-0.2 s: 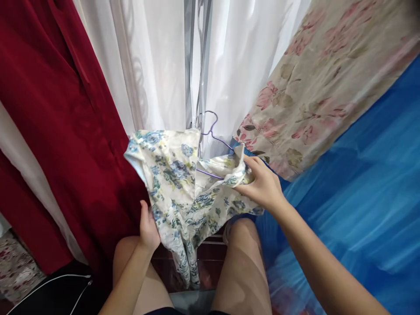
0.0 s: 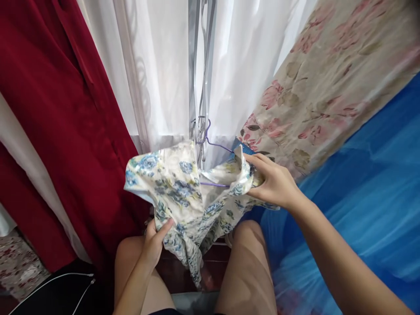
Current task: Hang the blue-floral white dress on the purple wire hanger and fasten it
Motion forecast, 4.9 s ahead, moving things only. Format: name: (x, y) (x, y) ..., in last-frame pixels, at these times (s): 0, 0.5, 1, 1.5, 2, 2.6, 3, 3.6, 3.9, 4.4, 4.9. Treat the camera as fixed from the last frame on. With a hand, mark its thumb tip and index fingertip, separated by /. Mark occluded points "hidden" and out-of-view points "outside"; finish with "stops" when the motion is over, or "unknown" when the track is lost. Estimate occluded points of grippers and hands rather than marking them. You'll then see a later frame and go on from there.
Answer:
blue-floral white dress: (187, 206) (201, 214) (205, 216) (214, 209) (211, 208) (208, 204) (213, 204) (214, 205) (224, 202) (225, 209) (224, 265)
left hand: (170, 220)/(170, 212) (185, 243)/(181, 230) (179, 244)/(171, 235) (207, 247)/(207, 240) (206, 248)/(209, 247) (210, 244)/(212, 244) (213, 175)/(215, 175) (163, 178)/(161, 184) (190, 194)/(189, 199) (216, 214)/(223, 201) (213, 250)/(218, 249)
right hand: (241, 183)/(237, 153) (214, 226)/(213, 226) (210, 235)/(214, 252) (205, 244)/(207, 260) (210, 243)/(206, 255) (213, 162)/(210, 173) (215, 176)/(211, 185) (223, 198)/(220, 205) (249, 205)/(246, 213) (231, 200)/(211, 211) (226, 249)/(226, 250)

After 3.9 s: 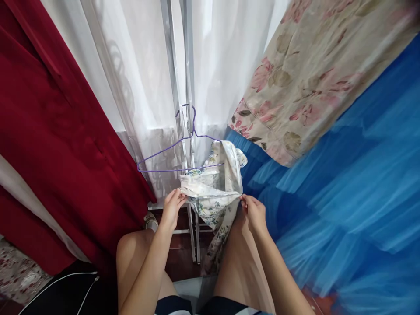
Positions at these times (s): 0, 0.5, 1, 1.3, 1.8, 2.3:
blue-floral white dress: (217, 192) (216, 201) (217, 254) (206, 233) (174, 213) (176, 207)
left hand: (181, 188)/(181, 192) (206, 207)/(213, 193) (208, 240)/(213, 239) (163, 217)/(165, 221) (139, 161)/(147, 158) (156, 153)/(162, 150)
right hand: (242, 193)/(239, 201) (221, 191)/(202, 203) (217, 241)/(218, 242) (221, 204)/(217, 206) (204, 175)/(203, 179) (204, 183)/(202, 186)

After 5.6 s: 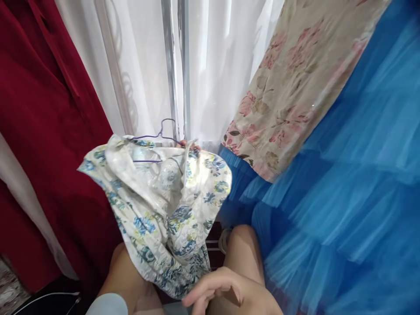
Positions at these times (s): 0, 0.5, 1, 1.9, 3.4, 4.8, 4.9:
blue-floral white dress: hidden (172, 218) (172, 218) (176, 210) (177, 195) (208, 250) (213, 250)
right hand: outside/(184, 303) (194, 243)/(189, 244) (186, 230)/(187, 243) (179, 197)/(179, 206) (182, 207)/(183, 216) (202, 204)/(205, 215) (211, 199)/(211, 205)

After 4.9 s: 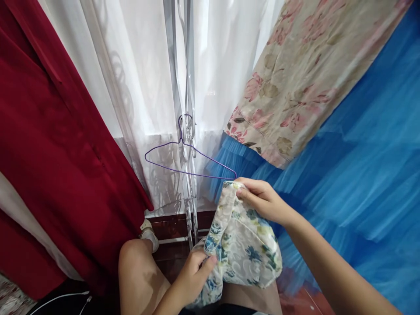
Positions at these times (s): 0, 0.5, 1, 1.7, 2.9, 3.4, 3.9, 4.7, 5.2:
blue-floral white dress: (238, 243) (207, 205) (201, 206) (186, 199) hidden (162, 235) (186, 198) (192, 203) (194, 199)
purple wire hanger: (186, 158) (186, 158) (186, 158) (186, 158) hidden (198, 191) (193, 147) (198, 160) (198, 160)
left hand: (215, 255)/(218, 264) (170, 219)/(179, 219) (141, 205)/(144, 204) (134, 140)/(140, 138) unknown
right hand: (233, 190)/(232, 197) (214, 139)/(225, 152) (204, 153)/(203, 163) (204, 155)/(203, 163) (207, 302)/(170, 255) (211, 219)/(216, 178) (220, 173)/(221, 138) (209, 225)/(213, 226) (209, 225)/(216, 238)

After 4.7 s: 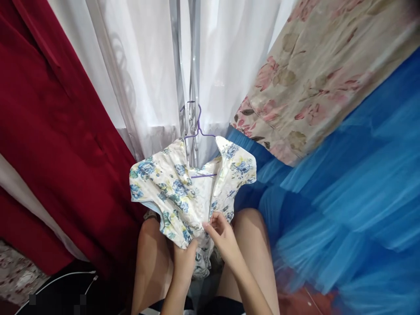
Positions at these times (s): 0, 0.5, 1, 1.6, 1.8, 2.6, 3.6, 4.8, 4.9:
blue-floral white dress: (192, 197) (193, 194) (192, 196) (194, 200) (198, 202) (194, 199) (197, 199) (194, 202) (199, 205)
right hand: (207, 220)/(211, 222) (208, 221)/(214, 234) (202, 228)/(203, 234) (210, 233)/(216, 245) (204, 235)/(210, 246) (222, 192)/(219, 196) (205, 209)/(204, 209) (214, 153)/(213, 153) (215, 153)/(214, 153)

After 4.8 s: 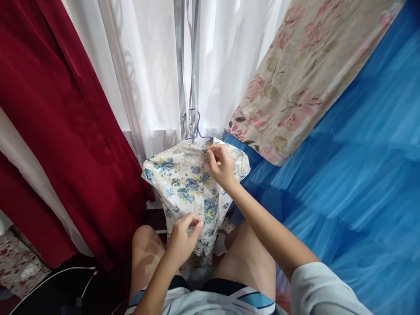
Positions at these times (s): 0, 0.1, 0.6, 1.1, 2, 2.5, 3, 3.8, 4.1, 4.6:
blue-floral white dress: (194, 191) (197, 193) (200, 186) (201, 183) (209, 178) (212, 192) (199, 221) (224, 177) (205, 182) (202, 173)
left hand: (201, 222)/(203, 226) (196, 202)/(199, 204) (209, 151)/(209, 155) (207, 153)/(206, 159) (159, 164)/(159, 162) (190, 177)/(192, 182) (207, 193)/(210, 194) (199, 193)/(200, 196) (172, 181)/(169, 189) (159, 141)/(162, 141)
right hand: (210, 152)/(209, 152) (211, 151)/(210, 152) (213, 149)/(215, 151) (210, 150)/(215, 145) (205, 182)/(209, 163) (215, 201)/(215, 189) (209, 217)/(200, 226) (241, 135)/(237, 143) (225, 144)/(225, 148) (224, 147)/(219, 150)

